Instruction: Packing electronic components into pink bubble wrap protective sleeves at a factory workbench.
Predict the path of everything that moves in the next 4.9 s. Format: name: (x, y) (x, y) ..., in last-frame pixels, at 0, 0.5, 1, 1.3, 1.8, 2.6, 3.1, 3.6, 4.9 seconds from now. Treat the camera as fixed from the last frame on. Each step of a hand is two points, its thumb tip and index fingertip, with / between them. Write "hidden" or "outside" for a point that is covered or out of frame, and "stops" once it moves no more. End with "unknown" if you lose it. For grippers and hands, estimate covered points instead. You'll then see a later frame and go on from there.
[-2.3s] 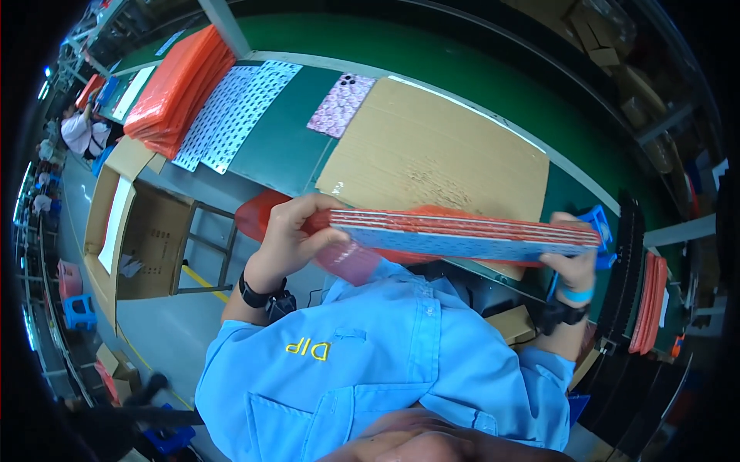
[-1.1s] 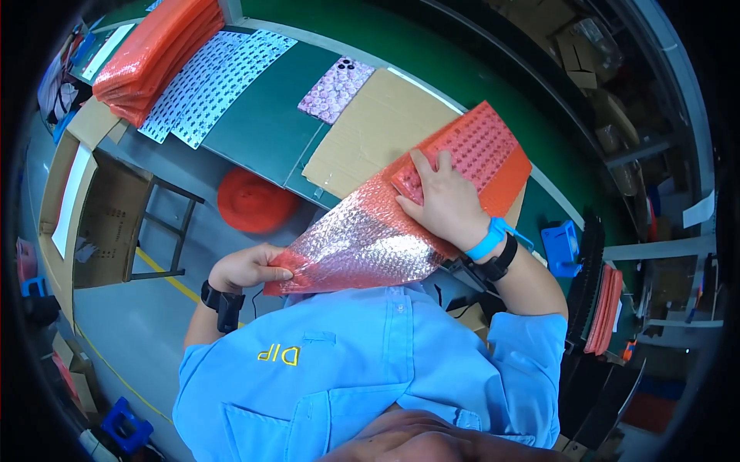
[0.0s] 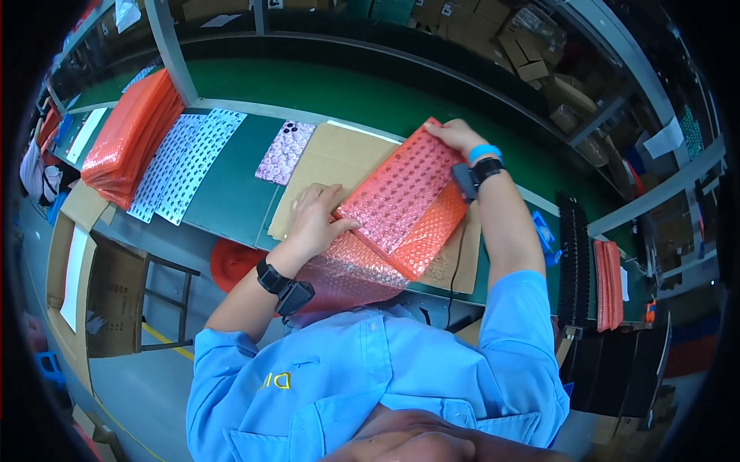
bundle of circuit boards in pink bubble wrap: (405, 199) (422, 242) (400, 263) (400, 263) (397, 262) (401, 248) (409, 229) (406, 228) (414, 247)
long pink bubble wrap strip: (347, 275) (313, 278) (286, 295) (286, 295) (285, 294) (283, 298) (328, 282) (302, 276) (323, 286)
white keyboard circuit board: (164, 164) (164, 164) (164, 164) (164, 164) (164, 164) (164, 164) (164, 164) (165, 162) (398, 216)
left hand: (351, 221)/(339, 188) (306, 253)/(290, 241) (273, 272)/(257, 268) (271, 272)/(253, 267) (272, 272)/(255, 264) (279, 260)/(260, 256) (336, 230)/(311, 229) (137, 210)/(141, 218) (336, 250)/(327, 214)
right hand: (430, 126)/(436, 133) (510, 245)/(531, 221) (450, 267)/(472, 253) (446, 276)/(451, 277) (441, 274)/(454, 273) (455, 248)/(470, 223) (391, 227)/(397, 186) (374, 240)/(380, 194) (463, 193)/(467, 184)

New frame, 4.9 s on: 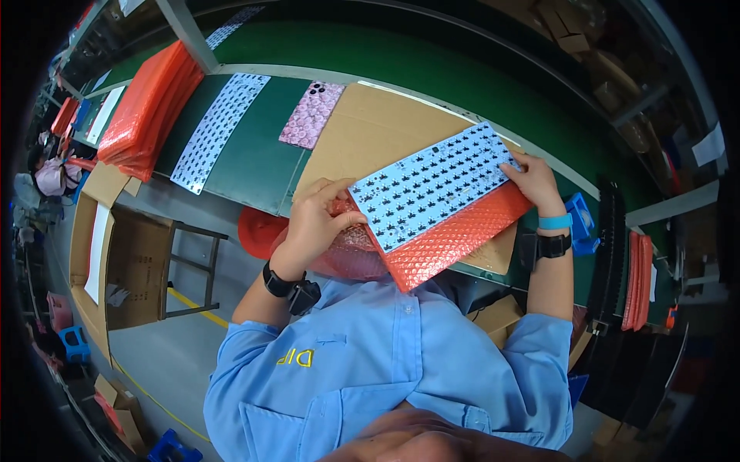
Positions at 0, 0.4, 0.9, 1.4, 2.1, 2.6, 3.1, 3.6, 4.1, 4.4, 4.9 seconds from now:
bundle of circuit boards in pink bubble wrap: (449, 219) (442, 215) (502, 202) (602, 147) (473, 160) (467, 153) (467, 153) (467, 153) (467, 153) (449, 162) (505, 175)
long pink bubble wrap strip: (349, 256) (346, 250) (368, 252) (341, 191) (371, 249) (369, 234) (369, 234) (369, 234) (369, 234) (387, 234) (359, 230)
white keyboard circuit board: (434, 185) (430, 183) (522, 215) (601, 147) hidden hidden hidden hidden hidden hidden hidden
white keyboard circuit board: (231, 25) (231, 25) (231, 25) (231, 25) (231, 25) (231, 25) (295, 27) (315, 46) (297, 111) stops
left hand: (365, 219)/(356, 181) (355, 208)/(347, 175) (341, 234)/(333, 214) (225, 243)/(229, 239) (310, 288)/(334, 272) (283, 252)/(293, 248) (278, 58)/(257, 40) (294, 81)/(266, 60) (338, 190)/(326, 152) (393, 182)/(385, 157) (354, 201)/(343, 179)
right hand: (503, 165)/(508, 156) (489, 142)/(492, 147) (632, 200)/(643, 142) unknown

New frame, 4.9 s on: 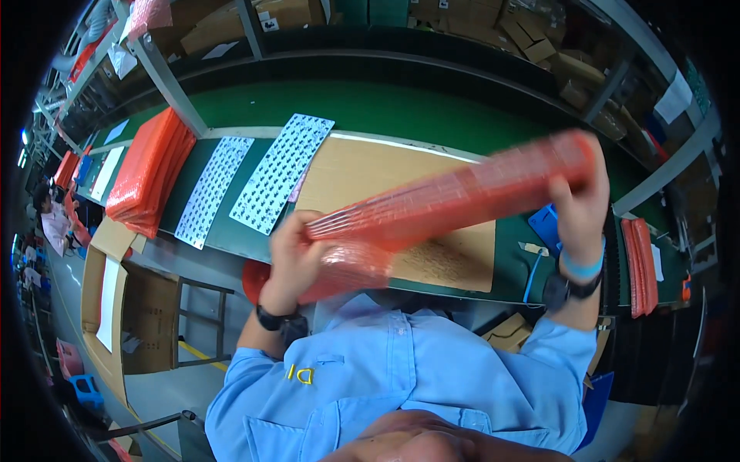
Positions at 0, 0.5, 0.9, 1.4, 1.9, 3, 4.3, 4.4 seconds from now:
bundle of circuit boards in pink bubble wrap: (462, 196) (418, 266) (419, 266) (420, 267) (418, 264) (470, 178) (474, 161) (474, 161)
long pink bubble wrap strip: (347, 268) hidden hidden hidden hidden (386, 255) (402, 242) (402, 242)
small cream-handled knife: (534, 248) (534, 248) (534, 248) (534, 248) (534, 248) (534, 248) (528, 232) (521, 225)
left hand: (338, 241)/(325, 223) (301, 278)/(286, 266) (299, 277)/(284, 267) (304, 283)/(282, 266) (303, 279)/(284, 264) (400, 203)/(378, 203) (384, 227)/(404, 180) (382, 230)/(403, 182)
right hand: (546, 182)/(552, 141) (477, 272)/(506, 263) (468, 279)/(490, 281) (469, 278)/(491, 276) (470, 274)/(491, 264) (427, 222)/(429, 192) (528, 227)/(527, 225) (516, 225)/(516, 224)

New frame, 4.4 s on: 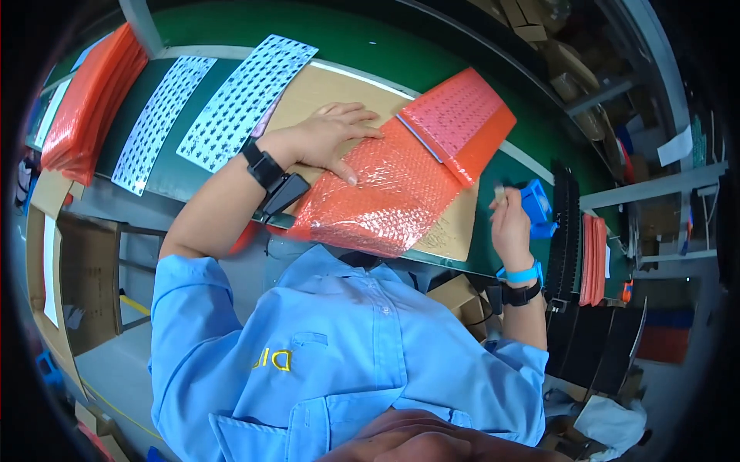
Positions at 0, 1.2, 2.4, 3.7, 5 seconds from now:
bundle of circuit boards in pink bubble wrap: (457, 121) (457, 121) (447, 127) (406, 155) (406, 155)
long pink bubble wrap strip: (372, 199) (373, 202) (336, 216) (353, 257) (353, 257)
small cream-handled knife: (499, 194) (508, 220) stops
left hand: (351, 183)/(379, 131) (344, 192)/(326, 167) (361, 173)/(368, 156) (361, 215)/(376, 199) (362, 213)/(376, 201)
right hand: (496, 195)/(495, 193) (433, 188)/(446, 154) (374, 177)/(380, 139) (559, 201)/(549, 219) (538, 237)/(536, 249)

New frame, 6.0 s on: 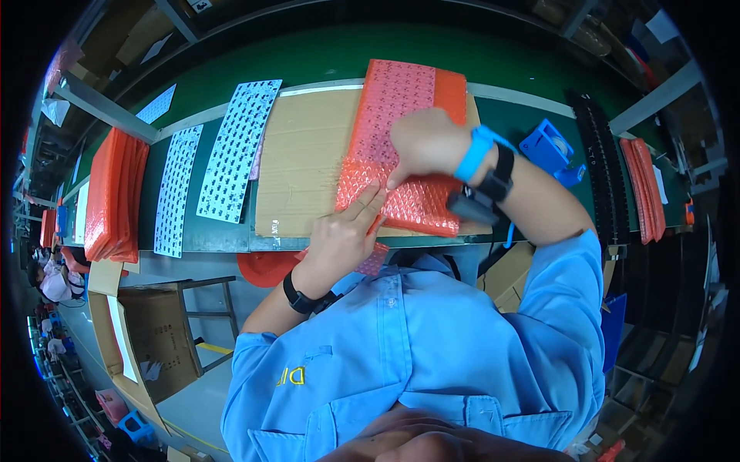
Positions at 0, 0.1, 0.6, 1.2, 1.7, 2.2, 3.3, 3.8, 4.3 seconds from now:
bundle of circuit boards in pink bubble wrap: (405, 144) (405, 144) (408, 142) (379, 214) (380, 227) (379, 210) (96, 186) stops
long pink bubble wrap strip: (372, 260) (372, 260) (372, 260) (305, 291) (310, 298) (302, 293) (136, 249) (150, 285) (383, 188)
left hand: (382, 217)/(385, 193) (381, 218)/(384, 193) (373, 209)/(349, 176) (307, 260)/(281, 239) (310, 267)/(290, 244) (286, 262)/(287, 231) (75, 233)/(84, 231) (90, 286)/(105, 200) (301, 292)/(289, 241)
right hand: (395, 177)/(413, 152) (407, 155)/(427, 124) (391, 66)/(413, 50) (477, 224)/(487, 184) (472, 229)/(483, 187) (478, 206)/(482, 170) (378, 339)/(346, 371) (248, 294)/(203, 220) (430, 100)/(377, 85)

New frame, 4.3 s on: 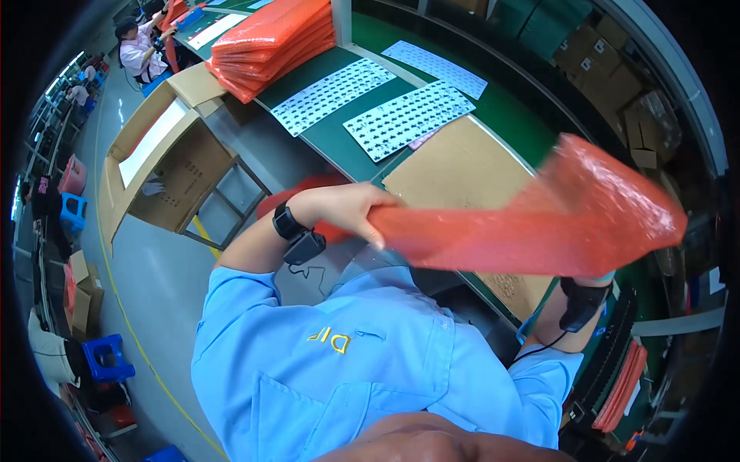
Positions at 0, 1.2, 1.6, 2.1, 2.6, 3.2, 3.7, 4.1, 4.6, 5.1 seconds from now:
long pink bubble wrap strip: (543, 225) (437, 237) (493, 95) (485, 210) (490, 207) (490, 207) (478, 211) (456, 194) (577, 245) (587, 253)
white keyboard circuit board: (437, 67) (437, 67) (437, 67) (437, 67) (510, 118) (553, 97) (588, 179) (608, 219) (563, 219) (576, 226)
left hand: (383, 248)/(403, 208) (328, 202)/(337, 175) (254, 119)/(245, 112) (354, 181)/(352, 171) (468, 97)/(449, 84) (509, 33)/(511, 32) (505, 144)/(493, 139) (509, 151)/(508, 153) (528, 138)/(542, 165) (538, 178)/(550, 170)
right hand: (594, 205)/(579, 176) (493, 249)/(475, 217) (602, 159)/(604, 148) (524, 246)/(534, 235) (486, 230)/(514, 219) (494, 224)/(527, 197) (547, 211)/(558, 194) (543, 240)/(522, 244) (479, 241)/(457, 253) (478, 257)/(465, 259)

